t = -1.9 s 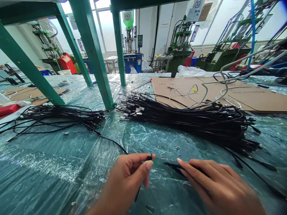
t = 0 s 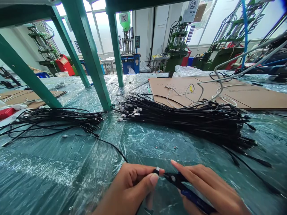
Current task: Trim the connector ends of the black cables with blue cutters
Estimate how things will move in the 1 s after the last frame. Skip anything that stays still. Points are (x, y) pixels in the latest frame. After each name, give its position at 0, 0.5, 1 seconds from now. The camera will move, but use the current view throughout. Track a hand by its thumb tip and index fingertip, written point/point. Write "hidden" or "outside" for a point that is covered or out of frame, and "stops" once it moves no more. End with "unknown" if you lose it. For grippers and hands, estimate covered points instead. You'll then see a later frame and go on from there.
left hand: (163, 171)/(170, 181) (168, 174)/(165, 205) (167, 175)/(171, 204)

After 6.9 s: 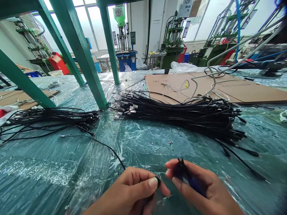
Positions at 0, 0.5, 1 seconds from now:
black cable with connectors: (118, 158) (117, 158) (112, 152)
left hand: (164, 174)/(169, 196) (161, 172)/(159, 191) (153, 161)/(161, 171)

